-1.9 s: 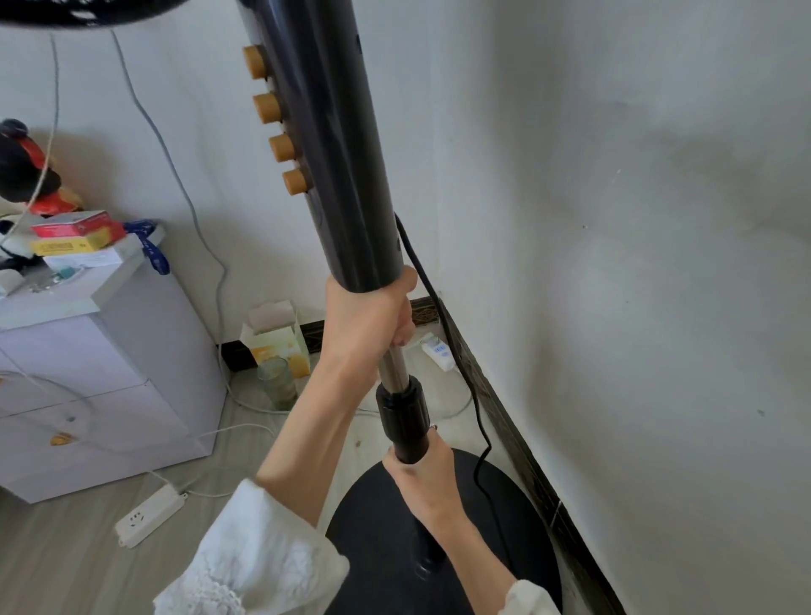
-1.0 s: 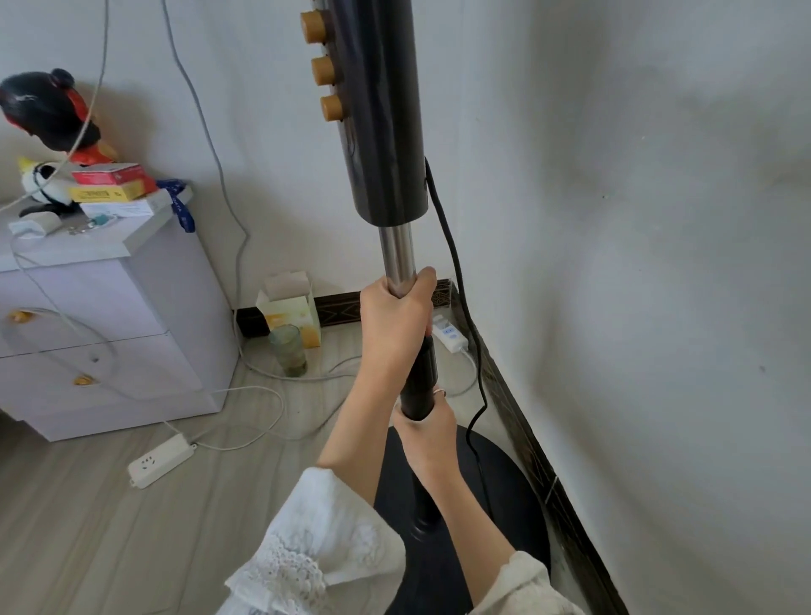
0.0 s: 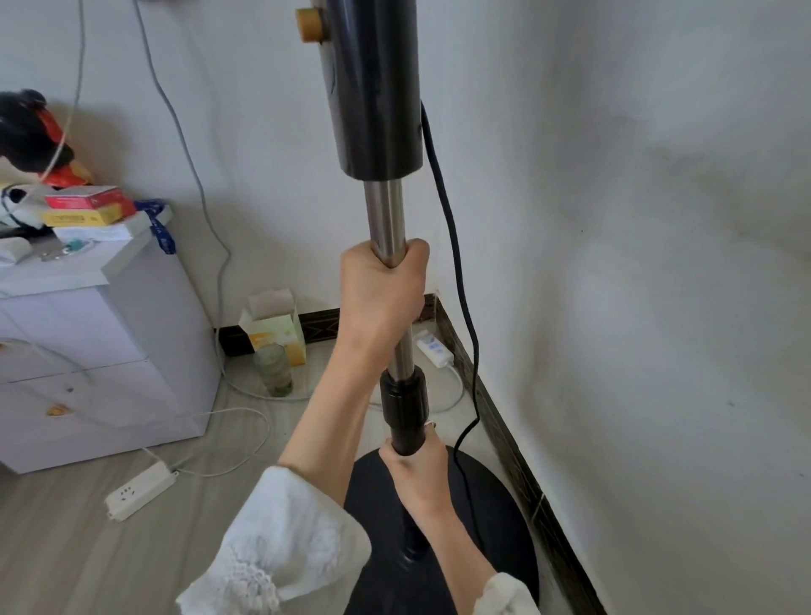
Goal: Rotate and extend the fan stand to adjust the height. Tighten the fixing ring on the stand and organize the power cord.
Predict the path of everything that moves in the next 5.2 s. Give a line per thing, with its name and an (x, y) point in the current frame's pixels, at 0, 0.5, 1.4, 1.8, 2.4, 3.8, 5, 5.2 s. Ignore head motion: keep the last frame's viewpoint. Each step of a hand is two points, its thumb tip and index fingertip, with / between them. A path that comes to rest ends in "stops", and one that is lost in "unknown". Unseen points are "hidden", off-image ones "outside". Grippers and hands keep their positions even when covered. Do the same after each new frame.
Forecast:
black pedestal fan: (385, 209) (370, 226) (401, 330) (401, 341) stops
left hand: (417, 257)/(399, 272) (418, 276)/(415, 323) (393, 439)/(407, 416) (409, 440)/(416, 417) stops
right hand: (381, 447)/(393, 434) (374, 443)/(389, 432) (405, 392)/(399, 360) (375, 404)/(403, 369) (400, 407)/(395, 365) (374, 410)/(393, 364) (366, 397)/(405, 380) (390, 404)/(392, 366)

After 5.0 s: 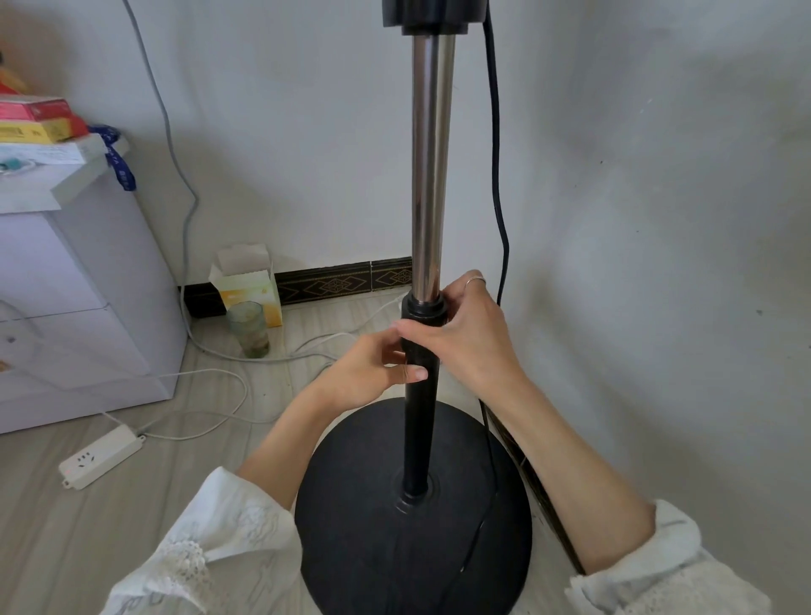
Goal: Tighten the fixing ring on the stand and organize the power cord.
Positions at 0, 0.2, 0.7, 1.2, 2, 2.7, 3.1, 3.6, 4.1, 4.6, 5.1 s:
black pedestal fan: (427, 266) (427, 267) (427, 264) (427, 266) (426, 265) (430, 267) (434, 265) (433, 254) (447, 21) outside outside
black power cord: (504, 273) (504, 273) (504, 273) (504, 273) (504, 273) (504, 273) (504, 273) (504, 273) (544, 238) (769, 25) hidden
left hand: (429, 369)/(433, 346) (429, 369)/(437, 344) (430, 367)/(435, 345) (429, 368)/(431, 349) (427, 370)/(433, 347) (431, 375)/(438, 348) (437, 371)/(441, 341) (435, 375)/(444, 347) outside outside unknown
right hand: (390, 321)/(433, 301) (414, 329)/(411, 294) (402, 330)/(417, 296) (391, 326)/(426, 305) (409, 326)/(411, 294) (410, 321)/(421, 291) (416, 323)/(422, 288) (425, 312)/(421, 300) (500, 105)/(483, 150) outside unknown

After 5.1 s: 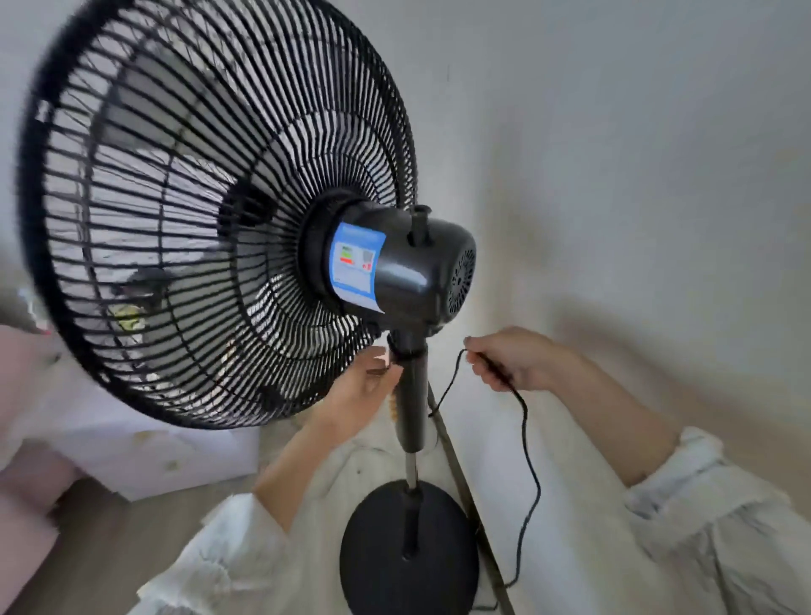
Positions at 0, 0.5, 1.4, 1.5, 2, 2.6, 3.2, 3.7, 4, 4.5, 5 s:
black pedestal fan: (355, 279) (346, 243) (350, 246) (354, 247) (363, 241) (350, 250) (347, 249) (355, 244) stops
black power cord: (525, 425) (563, 306) (431, 412) (427, 412) (402, 375) (373, 374) (500, 340) (480, 274) (451, 343) (370, 323) (385, 351)
left hand: (397, 370)/(387, 356) (322, 255)/(339, 220) (356, 224)/(366, 214) (379, 217)/(375, 214) (383, 201)/(377, 202) (324, 259)/(352, 194) (315, 258)/(348, 199) (330, 237)/(361, 182) (339, 239)/(361, 186) (365, 230)/(364, 190) (358, 235)/(359, 196)
right hand: (462, 343)/(470, 361) (482, 194)/(488, 215) (404, 318)/(383, 264) (403, 328)/(381, 287) (371, 310)/(354, 348) (377, 370)/(382, 412) (441, 289)/(466, 291) (419, 180)/(412, 159) (367, 229)/(346, 216) (352, 313)/(342, 342) (399, 366)/(411, 394)

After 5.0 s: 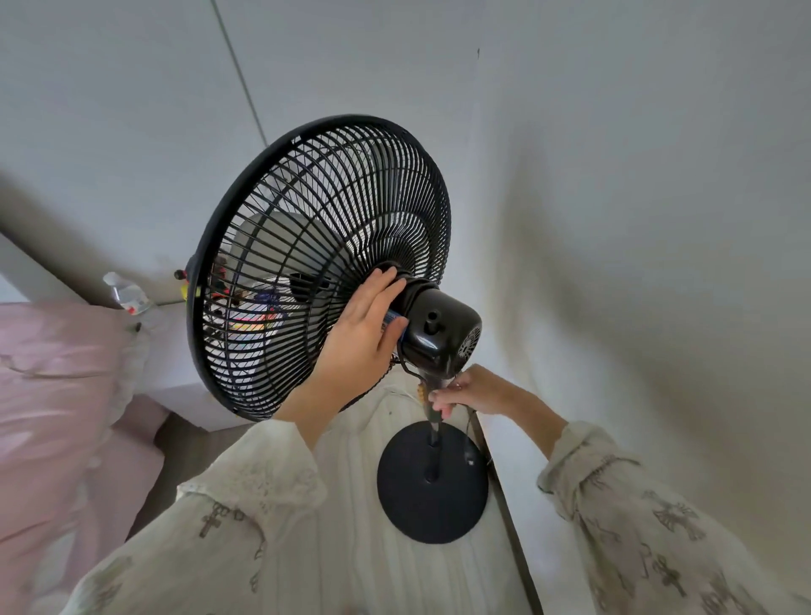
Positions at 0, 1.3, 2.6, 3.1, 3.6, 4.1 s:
black pedestal fan: (395, 317) (396, 324) (399, 335) (396, 336) (394, 339) (388, 332)
black power cord: (418, 378) (475, 333) (413, 360) stops
left hand: (400, 316)/(399, 278) (407, 317)/(403, 277) (433, 348)/(406, 282) (435, 354)/(409, 289) (435, 356)/(405, 288) (392, 316)/(385, 256)
right hand: (429, 394)/(438, 411) (439, 288)/(440, 293) (516, 314)/(504, 310) (452, 296)/(440, 299) (439, 279)/(424, 304) (425, 274)/(406, 287)

